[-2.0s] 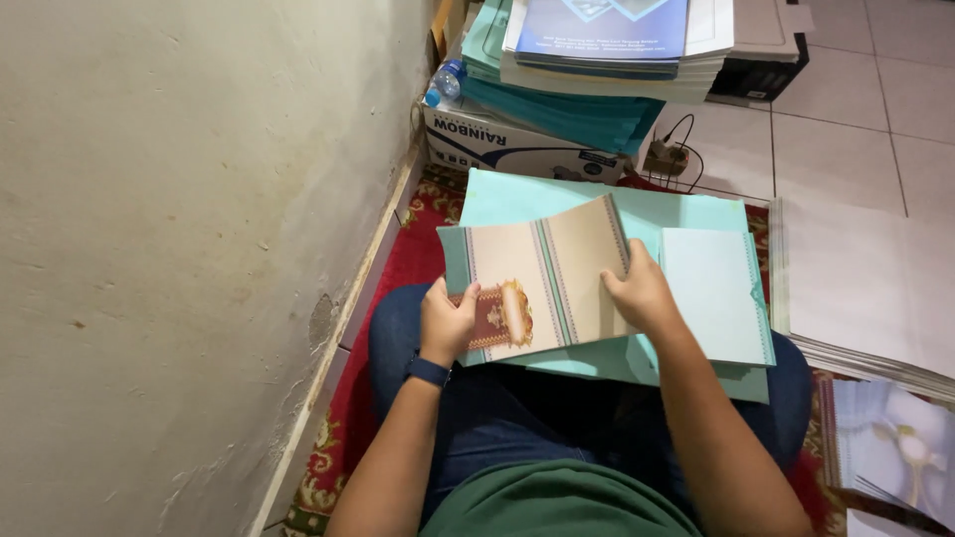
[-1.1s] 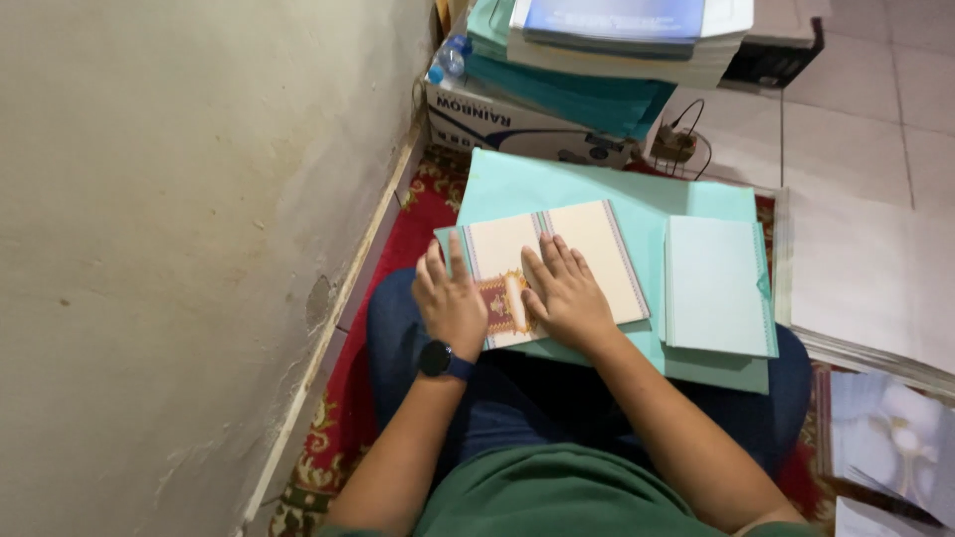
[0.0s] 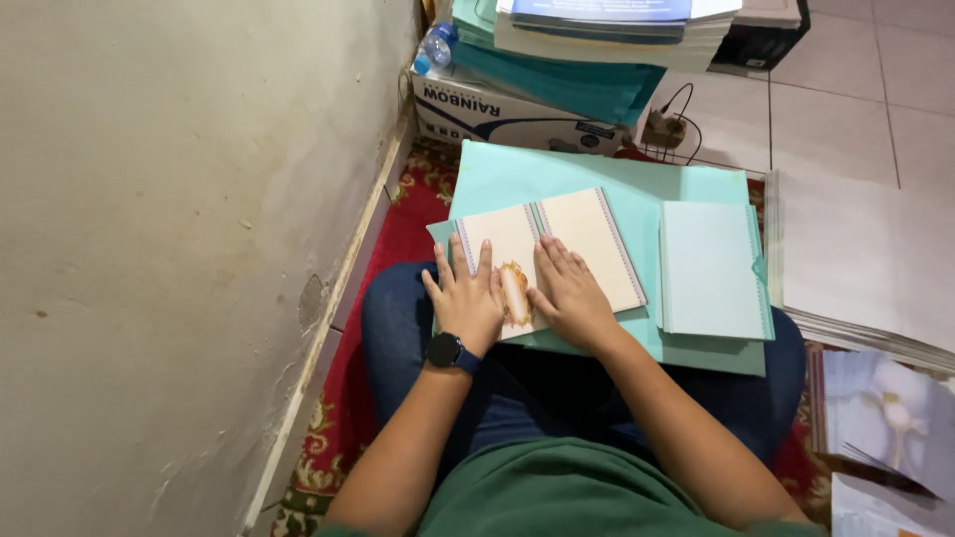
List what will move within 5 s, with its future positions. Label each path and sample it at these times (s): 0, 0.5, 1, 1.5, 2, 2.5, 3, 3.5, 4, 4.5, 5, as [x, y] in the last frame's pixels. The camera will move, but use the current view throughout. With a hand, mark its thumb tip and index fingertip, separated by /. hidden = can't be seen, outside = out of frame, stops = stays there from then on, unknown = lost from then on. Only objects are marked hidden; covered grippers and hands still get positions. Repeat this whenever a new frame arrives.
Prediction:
cream and teal invitation card: [715, 268] [715, 268] [715, 268] [715, 268] [715, 268] [715, 268] [715, 268] [715, 268] [706, 270] [680, 250] [540, 260]
left hand: [497, 275]/[486, 244] [502, 270]/[486, 245] [514, 270]/[489, 233] [513, 267]/[483, 228] [513, 265]/[496, 226] [515, 266]/[496, 227] [517, 269]/[496, 229] [515, 267]/[494, 225] [514, 266]/[493, 226] [509, 267]/[495, 238] [478, 259]/[476, 264]
right hand: [527, 292]/[535, 247] [548, 276]/[535, 253] [528, 280]/[530, 238] [531, 286]/[534, 241] [529, 275]/[530, 234] [520, 254]/[521, 217] [638, 292]/[644, 273] [683, 305]/[754, 269] [683, 305]/[755, 270] [684, 264]/[716, 212] [487, 350]/[492, 296]

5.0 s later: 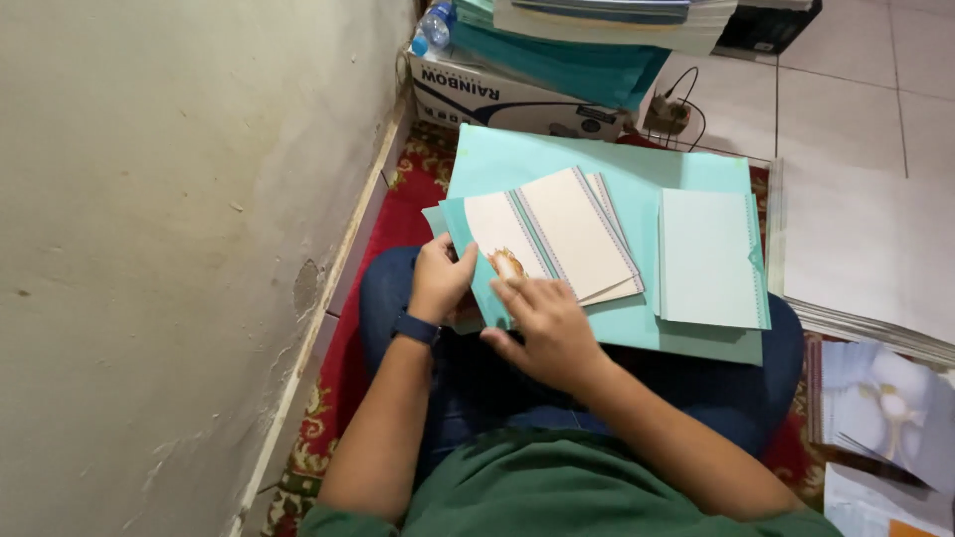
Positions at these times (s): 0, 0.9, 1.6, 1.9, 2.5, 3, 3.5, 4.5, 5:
left hand: [475, 245]/[473, 250] [479, 246]/[467, 262] [478, 245]/[465, 262] [478, 246]/[465, 260] [501, 271]/[455, 238] [466, 273]/[463, 236] [510, 254]/[478, 215] stops
right hand: [482, 336]/[488, 281] [543, 268]/[549, 243] [546, 266]/[547, 240] [542, 257]/[534, 226] [548, 264]/[528, 224] [546, 261]/[528, 223] [540, 258]/[528, 219] [521, 260]/[529, 216] [514, 233]/[520, 193]

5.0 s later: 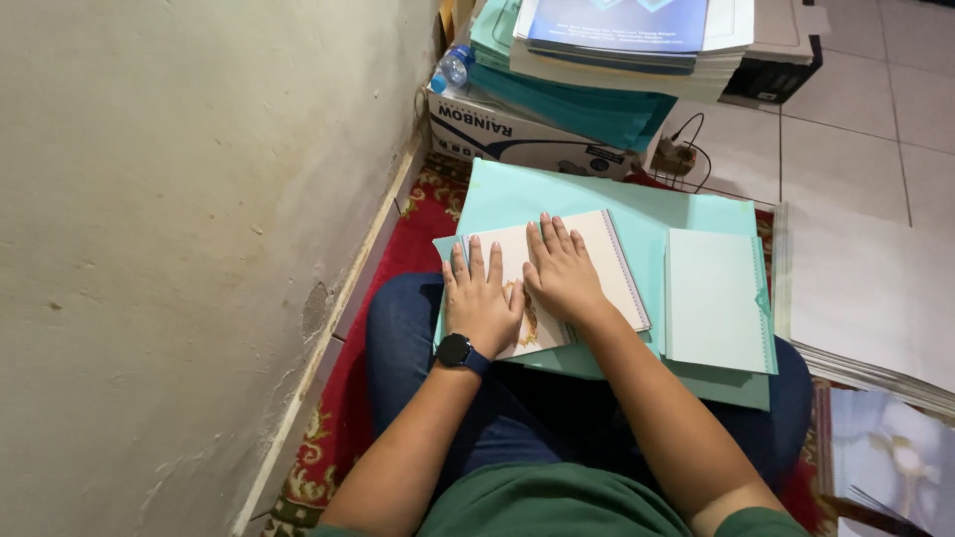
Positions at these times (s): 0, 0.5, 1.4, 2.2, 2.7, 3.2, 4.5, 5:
left hand: [520, 288]/[495, 247] [517, 285]/[495, 246] [510, 271]/[499, 236] [512, 262]/[491, 229] stops
right hand: [524, 266]/[531, 227] [538, 315]/[544, 270] [522, 277]/[531, 236] [522, 282]/[536, 239] [527, 307]/[542, 262] [520, 269]/[532, 229] [523, 292]/[536, 249] [524, 290]/[536, 245]

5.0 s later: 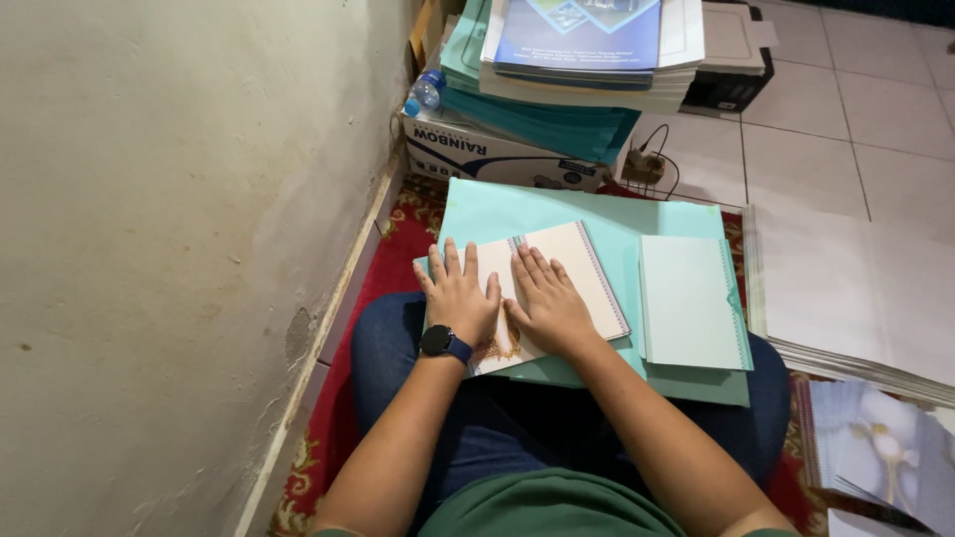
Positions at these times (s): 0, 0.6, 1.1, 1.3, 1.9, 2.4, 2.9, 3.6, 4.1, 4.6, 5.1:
left hand: [495, 277]/[470, 247] [495, 277]/[470, 246] [495, 278]/[470, 247] [496, 278]/[470, 246] [495, 277]/[470, 247] [495, 278]/[470, 247] [510, 331]/[503, 298] [502, 302]/[491, 264] [502, 299]/[488, 263] [501, 300]/[488, 263] [523, 335]/[509, 298]
right hand: [504, 303]/[513, 258] [504, 302]/[512, 258] [504, 301]/[512, 260] [503, 296]/[511, 255] [512, 318]/[520, 275] [507, 293]/[513, 256] [510, 304]/[516, 261] [504, 287]/[511, 249] [514, 324]/[520, 280] [494, 265]/[505, 232] [511, 299]/[517, 259]

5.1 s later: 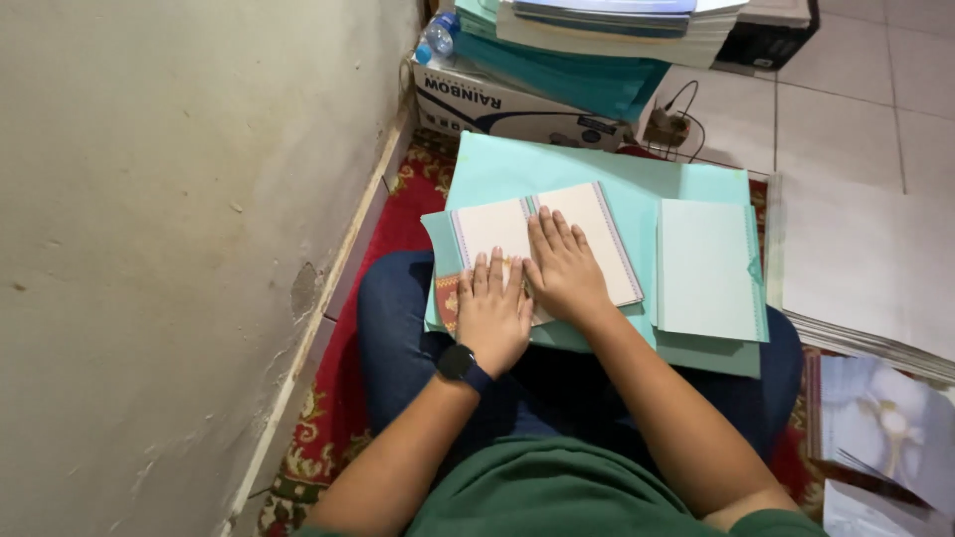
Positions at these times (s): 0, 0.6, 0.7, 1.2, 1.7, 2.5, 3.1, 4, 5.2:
left hand: [532, 299]/[520, 261] [512, 255]/[503, 216] [512, 253]/[503, 215] [511, 245]/[500, 208] [515, 245]/[505, 212] [516, 246]/[505, 210] [529, 284]/[519, 247] [512, 259]/[497, 220] [511, 259]/[496, 222]
right hand: [521, 262]/[530, 221] [512, 230]/[520, 194] [515, 241]/[523, 203] [509, 338]/[526, 256] [518, 263]/[524, 223] [532, 263]/[528, 222] [553, 280]/[534, 235] [594, 318]/[600, 291] [703, 314]/[765, 289]

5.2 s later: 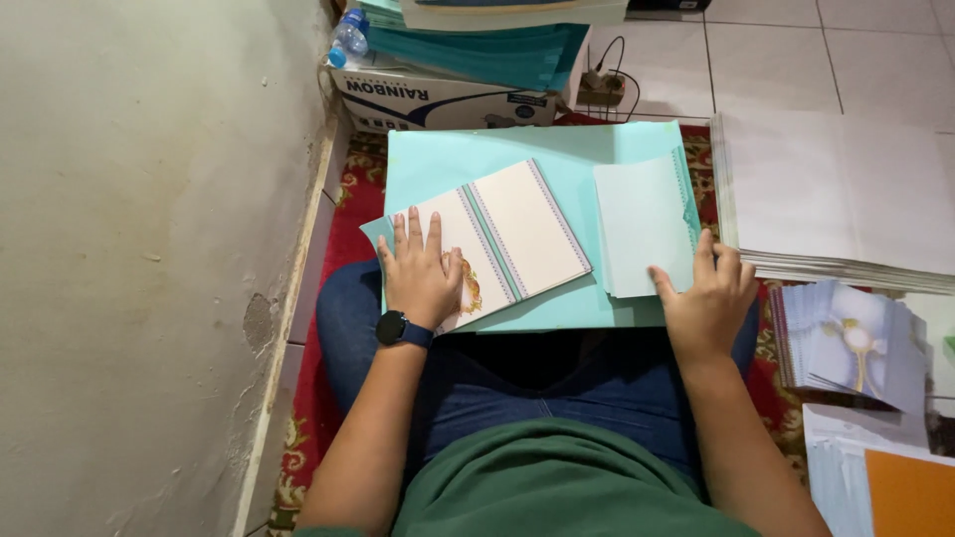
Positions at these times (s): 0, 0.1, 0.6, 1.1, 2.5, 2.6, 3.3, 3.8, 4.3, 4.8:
cream and teal invitation card: [649, 227] [645, 227] [485, 241] stops
left hand: [457, 251]/[436, 217] [457, 252]/[436, 217] [416, 230]/[424, 254] [427, 247]/[427, 256] [428, 244]/[418, 250] [426, 238]/[413, 244] [409, 283]/[366, 229] [420, 264]/[416, 247] [458, 255]/[424, 221] [459, 253]/[424, 219]
right hand: [654, 271]/[706, 236] [662, 262]/[679, 235] [450, 301]/[430, 287] [470, 272]/[467, 232] [471, 271]/[472, 232] [471, 270]/[472, 231] [480, 267]/[472, 231] [481, 267]/[473, 233] [476, 248]/[464, 209] [481, 268]/[480, 225]

